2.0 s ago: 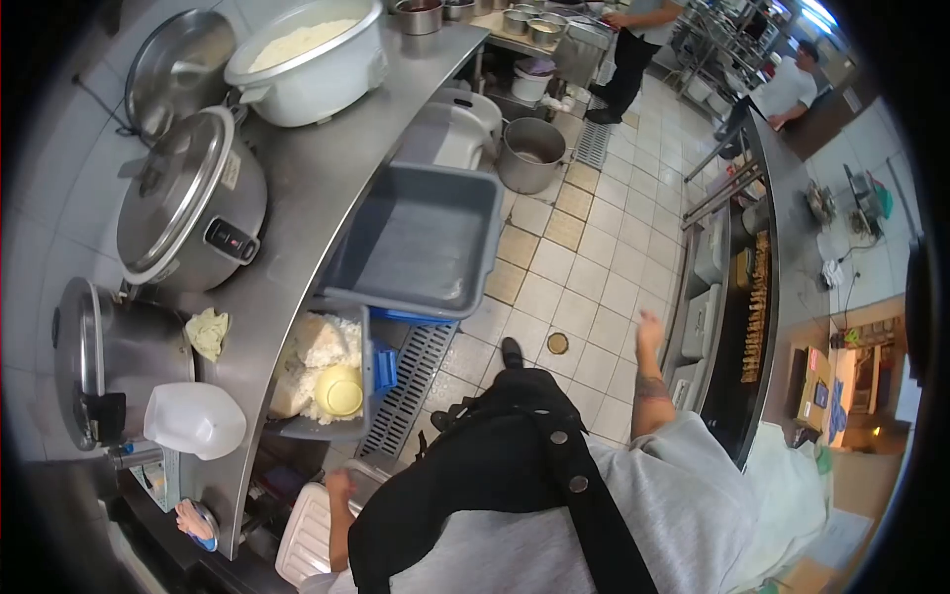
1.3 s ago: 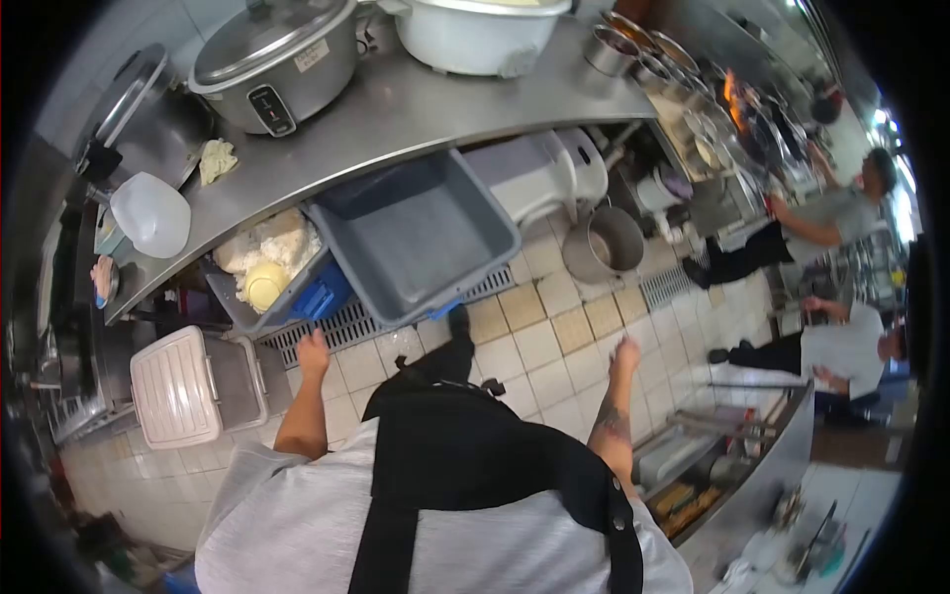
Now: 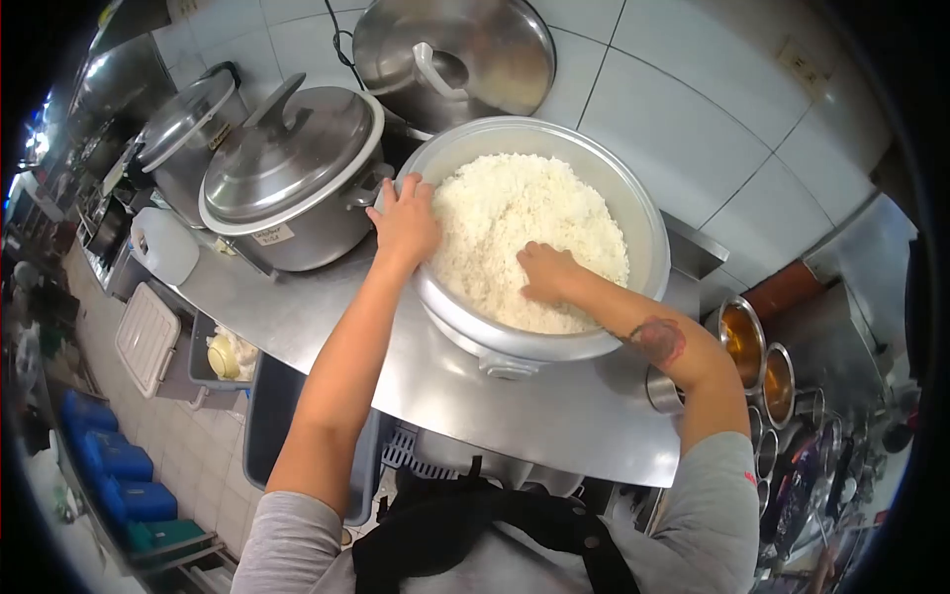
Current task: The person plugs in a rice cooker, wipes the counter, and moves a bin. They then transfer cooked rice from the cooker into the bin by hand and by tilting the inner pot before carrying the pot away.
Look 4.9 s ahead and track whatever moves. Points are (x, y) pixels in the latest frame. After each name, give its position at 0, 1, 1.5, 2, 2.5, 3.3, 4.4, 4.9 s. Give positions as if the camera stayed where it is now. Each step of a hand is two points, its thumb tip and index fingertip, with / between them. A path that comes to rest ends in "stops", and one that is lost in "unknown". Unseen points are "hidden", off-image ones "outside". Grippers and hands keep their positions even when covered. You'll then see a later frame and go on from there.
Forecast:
metal inner pot of rice cooker: (531, 238) (512, 238) (519, 232) (519, 232) (532, 247) (433, 238) (522, 244) (522, 244)
chunk of cooked rice: hidden hidden hidden (530, 204) (485, 275) hidden (557, 141) (229, 314)
left hand: (431, 214)/(421, 188) (419, 168)/(432, 160) (424, 158)/(430, 148) (424, 155)/(433, 149) (435, 150)/(435, 148) (509, 283)/(492, 278) (617, 197)/(508, 145) (373, 340)/(214, 291)
right hand: (527, 287)/(530, 262) (557, 152)/(548, 185) (549, 140)/(533, 175) (507, 174)/(530, 175) (525, 299)/(493, 241) (489, 222)/(488, 254) (604, 148)/(587, 132) (325, 277)/(329, 211)

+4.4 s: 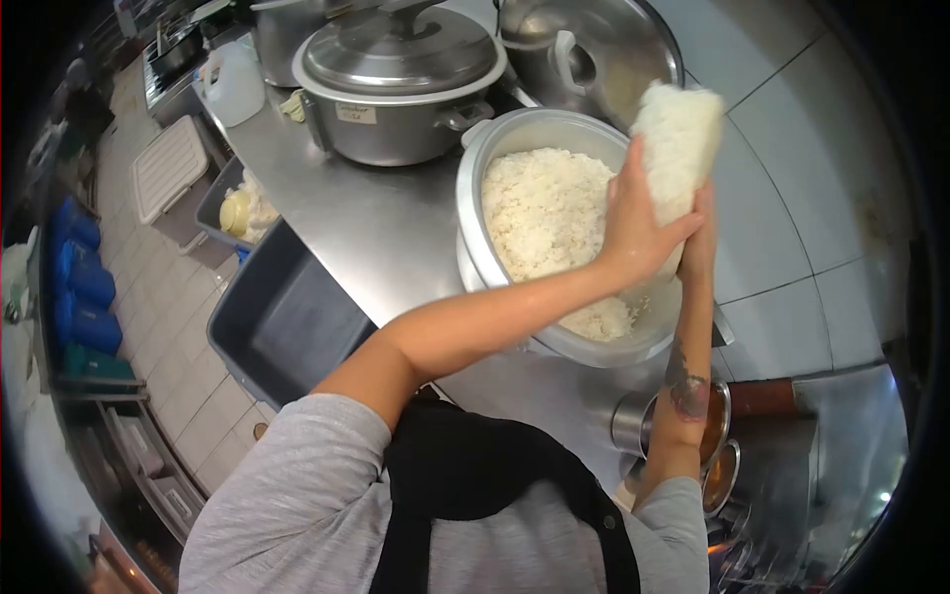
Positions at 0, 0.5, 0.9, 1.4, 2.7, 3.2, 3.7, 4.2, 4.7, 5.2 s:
chunk of cooked rice: (675, 156) (411, 103) (260, 282) (287, 325) (287, 336) (311, 323) stops
left hand: (694, 226)/(631, 139) (477, 217)/(348, 96) (267, 296)/(244, 282) (285, 308)/(288, 308) (325, 285)/(324, 287) (327, 283)/(311, 281) (565, 158)/(555, 142) (587, 148)/(555, 155) (577, 137)/(563, 148) (594, 142)/(569, 155)
right hand: (697, 186)/(686, 167) (476, 138)/(482, 98) (267, 294)/(286, 272) (286, 323)/(288, 319) (305, 341)/(295, 332) (368, 304)/(363, 254) (593, 154)/(602, 164) (589, 144)/(592, 168) (583, 140)/(580, 156) (584, 181)/(619, 179)

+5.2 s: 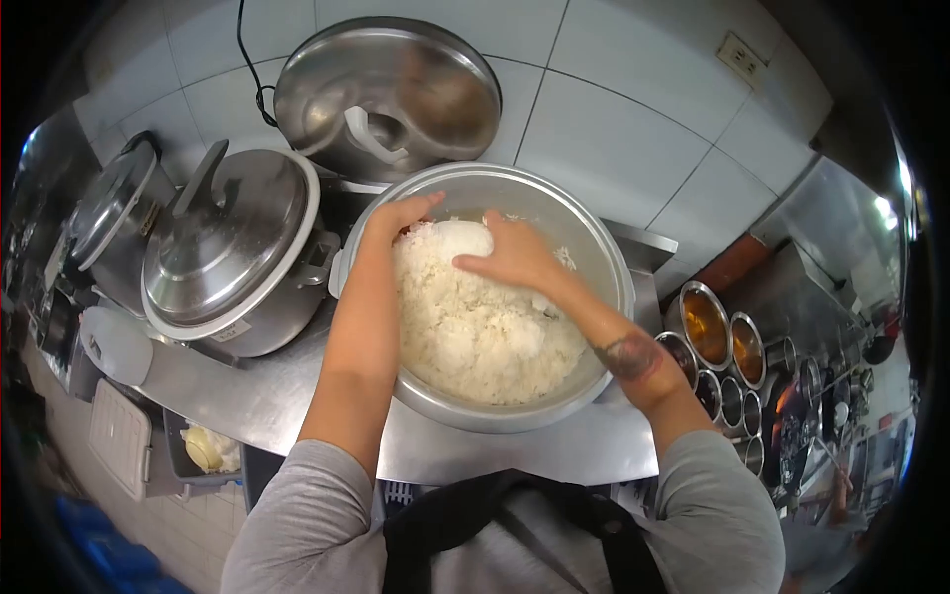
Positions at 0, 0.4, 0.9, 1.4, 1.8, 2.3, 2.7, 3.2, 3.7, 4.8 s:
chunk of cooked rice: (445, 255) (447, 284) (473, 299) (460, 287) (485, 208) (276, 498) (330, 482) (328, 474) (331, 486) (327, 485)
left hand: (443, 196)/(428, 219) (438, 234)/(428, 251) (458, 287)/(390, 275) (459, 291)/(428, 289) (489, 224)/(437, 190) (245, 527)/(233, 502) (279, 489)/(295, 480) (328, 512)/(314, 520) (333, 489)/(312, 477) (494, 374)/(481, 358)
right hand: (461, 263)/(490, 226) (474, 351)/(497, 307) (490, 296)/(504, 286) (488, 311)/(496, 272) (519, 271)/(549, 205) (277, 537)/(264, 491) (324, 491)/(324, 464) (328, 509)/(331, 507) (425, 478)/(398, 464) (514, 288)/(517, 324)

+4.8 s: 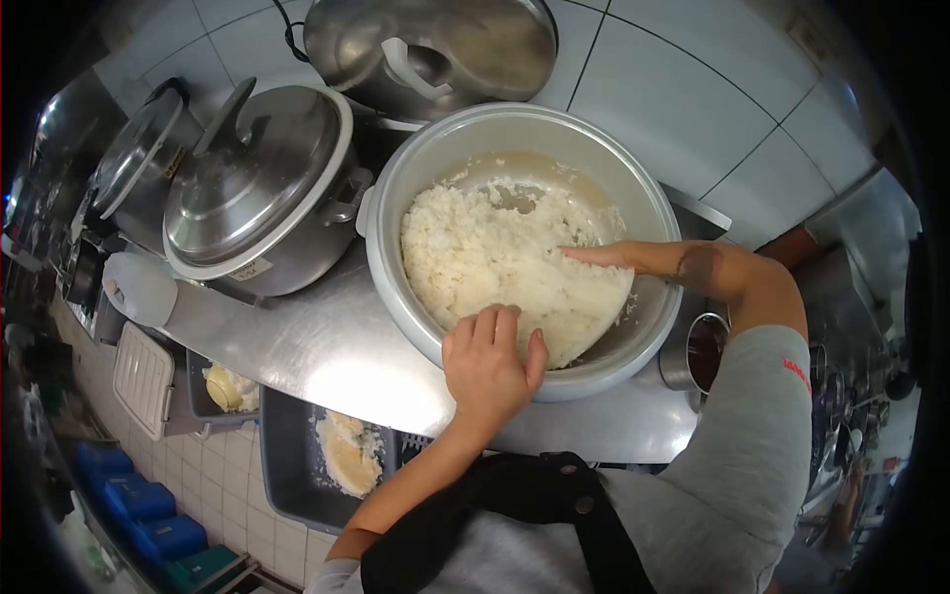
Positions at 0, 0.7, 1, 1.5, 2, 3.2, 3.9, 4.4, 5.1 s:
chunk of cooked rice: (572, 297) (503, 250) (509, 264) (514, 262) (532, 255) (236, 511) (293, 447) (289, 459) (306, 451)
left hand: (528, 336)/(516, 316) (546, 340)/(492, 284) (550, 321)/(487, 258) (539, 286)/(486, 217) (564, 273)/(486, 212) (286, 515)/(229, 532) (313, 434)/(305, 424) (336, 497)/(329, 481) (335, 488)/(312, 465)
right hand: (559, 243)/(558, 282) (502, 267)/(511, 228) (459, 239)/(493, 223) (538, 233)/(528, 280) (570, 205)/(519, 226) (279, 445)/(283, 453) (332, 449)/(323, 436) (305, 421)/(299, 414) (336, 467)/(305, 454)

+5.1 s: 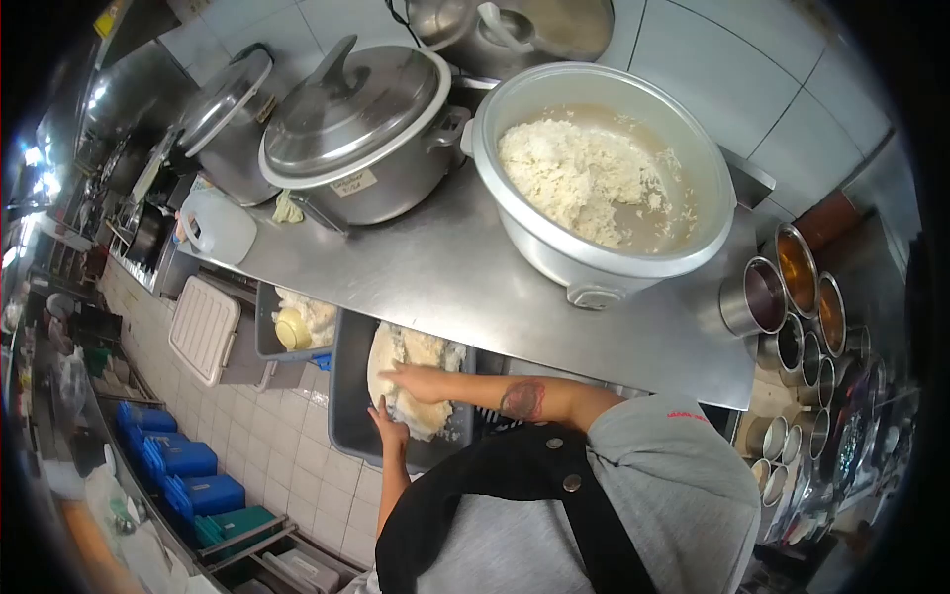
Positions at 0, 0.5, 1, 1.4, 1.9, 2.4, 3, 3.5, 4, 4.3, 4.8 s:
metal inner pot of rice cooker: (604, 168) (604, 168) (609, 167) (610, 167) (610, 163) (606, 161) (618, 160) (638, 168) stops
chunk of cooked rice: hidden hidden hidden hidden hidden (550, 173) (581, 195) (581, 196) (601, 145) (629, 117) (540, 118)
left hand: (402, 423)/(380, 398) (439, 371)/(399, 366) (498, 129)/(477, 119) (488, 138)/(470, 125) (489, 136)/(472, 127) (488, 135)/(472, 129) (492, 128)/(476, 126) (584, 160)/(566, 177) (583, 119)/(591, 130) (613, 87)/(614, 95) (474, 95)/(489, 86)
right hand: (413, 386)/(381, 372) (684, 147)/(680, 119) (709, 140)/(721, 127) (515, 126)/(512, 124) (628, 230)/(602, 217) (509, 130)/(509, 133) (625, 213)/(606, 164) (628, 178)/(631, 174) (627, 122)/(613, 134) (661, 98)/(644, 100) (589, 78)/(565, 77)

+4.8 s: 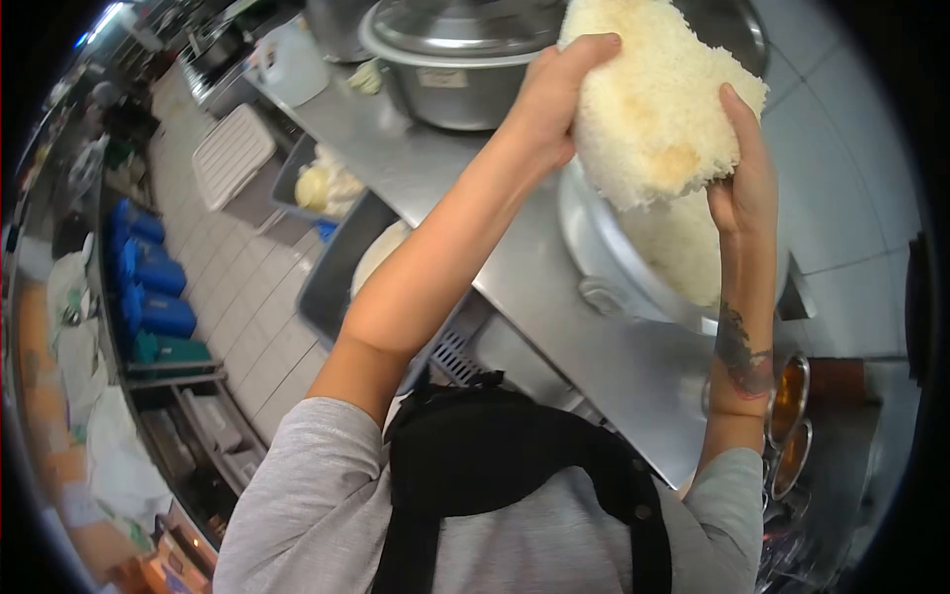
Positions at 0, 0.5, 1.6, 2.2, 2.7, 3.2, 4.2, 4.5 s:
metal inner pot of rice cooker: (675, 245) (675, 245) (675, 245) (675, 245) (683, 200) (690, 194) (266, 251) (252, 311)
chunk of cooked rice: (658, 101) (363, 286) (388, 313) (395, 325) stops
left hand: (610, 42)/(625, 48) (336, 275)/(337, 269) (380, 298)/(369, 288) (392, 290)/(381, 270) (591, 104)/(569, 119) (616, 105)/(603, 102) (115, 308)/(126, 286) (159, 358)/(159, 353)
right hand: (720, 95)/(697, 84) (379, 269)/(398, 256) (390, 287)/(390, 285) (421, 287)/(414, 257) (786, 247)/(787, 253) (789, 233)/(775, 232) (461, 162)/(458, 170) (344, 232)/(347, 239)

